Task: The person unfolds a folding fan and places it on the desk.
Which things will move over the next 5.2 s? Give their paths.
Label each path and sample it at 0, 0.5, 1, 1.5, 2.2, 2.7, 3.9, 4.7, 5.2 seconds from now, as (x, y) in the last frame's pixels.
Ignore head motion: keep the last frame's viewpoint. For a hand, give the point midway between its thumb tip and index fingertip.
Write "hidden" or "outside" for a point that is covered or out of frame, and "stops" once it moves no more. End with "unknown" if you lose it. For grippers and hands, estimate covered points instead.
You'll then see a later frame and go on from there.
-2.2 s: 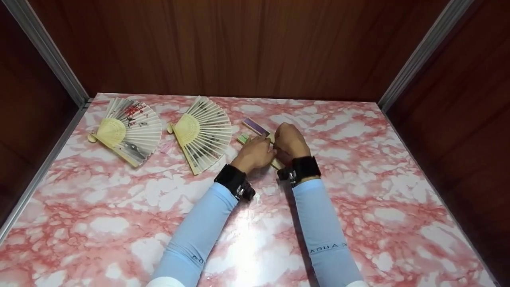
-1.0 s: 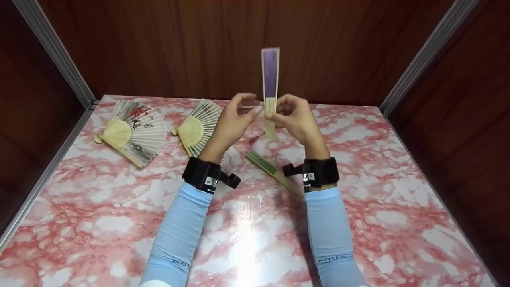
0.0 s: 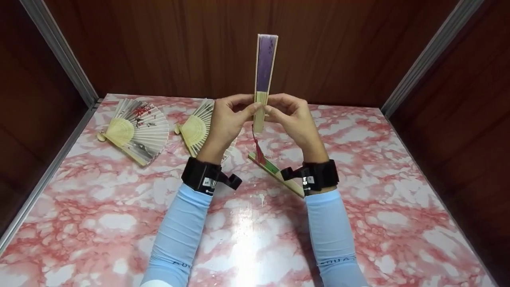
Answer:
purple folding fan with red tassel: (263, 85) (262, 89) (263, 91) (262, 91) (262, 86) (262, 80) (259, 66) (260, 62) (259, 59)
left hand: (265, 99) (265, 100) (264, 103) (262, 102) (257, 101) (253, 100) (242, 95) (240, 93) (258, 99)
right hand: (267, 103) (266, 104) (267, 106) (269, 107) (276, 104) (277, 101) (285, 94) stops

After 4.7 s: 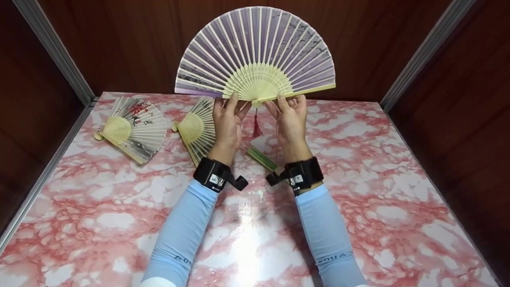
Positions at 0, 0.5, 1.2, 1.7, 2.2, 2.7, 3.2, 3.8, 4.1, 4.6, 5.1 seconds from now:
purple folding fan with red tassel: (257, 57) (257, 54) (263, 57) (228, 42) (253, 70) (282, 111) (284, 127) (284, 123) (280, 123) (280, 132) (280, 130)
left hand: (238, 88) (256, 94) (245, 89) (216, 78) (229, 86) (262, 113) (265, 127) (263, 122) (261, 124) stops
right hand: (287, 89) (287, 88) (266, 95) (290, 90) (288, 120) (310, 122) (308, 136) (309, 135) (307, 134) (307, 145) (307, 144)

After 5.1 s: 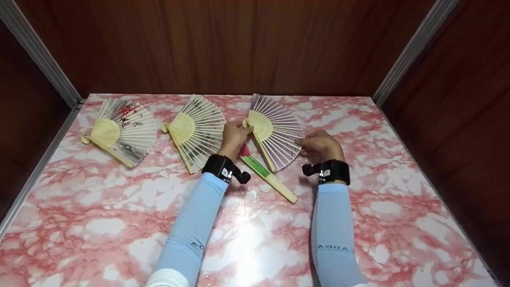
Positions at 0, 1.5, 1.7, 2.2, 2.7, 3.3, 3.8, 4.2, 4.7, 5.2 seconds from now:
purple folding fan with red tassel: (272, 128) (266, 138) stops
green folding fan: (268, 176) (268, 176) (268, 176) (261, 180) (260, 178) (268, 157) (262, 121) (254, 81) (247, 89) (245, 87)
left hand: (254, 124) (259, 151) (256, 160) (250, 166) (248, 161) (252, 141) (243, 94) (256, 93) (254, 103) (252, 101)
right hand: (300, 142) (285, 165) (278, 175) (276, 179) unknown

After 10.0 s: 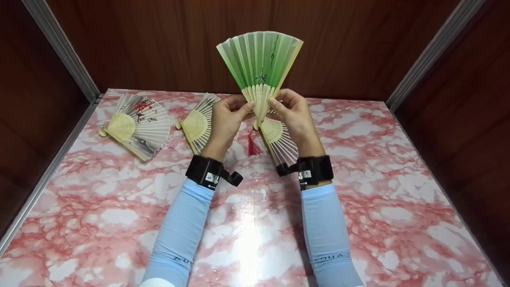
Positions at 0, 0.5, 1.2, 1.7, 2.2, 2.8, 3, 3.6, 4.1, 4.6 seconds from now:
green folding fan: (261, 78) (259, 75) (259, 71) (256, 68) (255, 65) (253, 62) (253, 60) (251, 61) (254, 57) (274, 53)
left hand: (258, 100) (255, 99) (251, 98) (248, 97) (248, 95) (245, 90) (243, 89) (238, 90) (248, 92) (250, 81)
right hand: (274, 97) (277, 97) (279, 96) (279, 94) (281, 93) (282, 90) (282, 90) (281, 92) (282, 90) (275, 91)

